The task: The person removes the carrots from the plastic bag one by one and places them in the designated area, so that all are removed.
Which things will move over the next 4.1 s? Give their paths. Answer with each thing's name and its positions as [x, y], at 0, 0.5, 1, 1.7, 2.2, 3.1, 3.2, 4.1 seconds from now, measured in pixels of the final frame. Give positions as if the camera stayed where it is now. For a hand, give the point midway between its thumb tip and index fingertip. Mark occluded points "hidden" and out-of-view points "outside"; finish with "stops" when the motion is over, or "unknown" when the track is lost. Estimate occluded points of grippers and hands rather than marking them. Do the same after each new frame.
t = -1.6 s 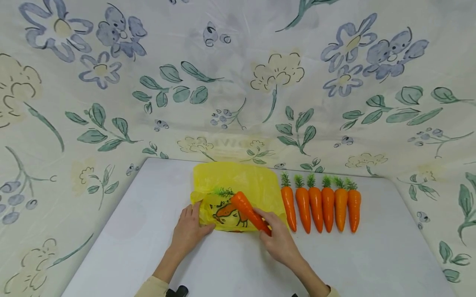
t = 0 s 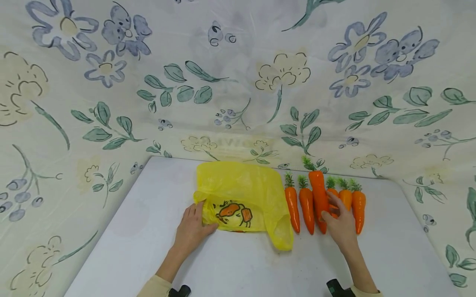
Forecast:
orange carrot with green top: [319, 192] [358, 194] [376, 199] [379, 205] [374, 205] [370, 206] stops
right hand: [312, 200] [347, 202] [365, 208] [370, 215] [364, 215] [359, 216] stops

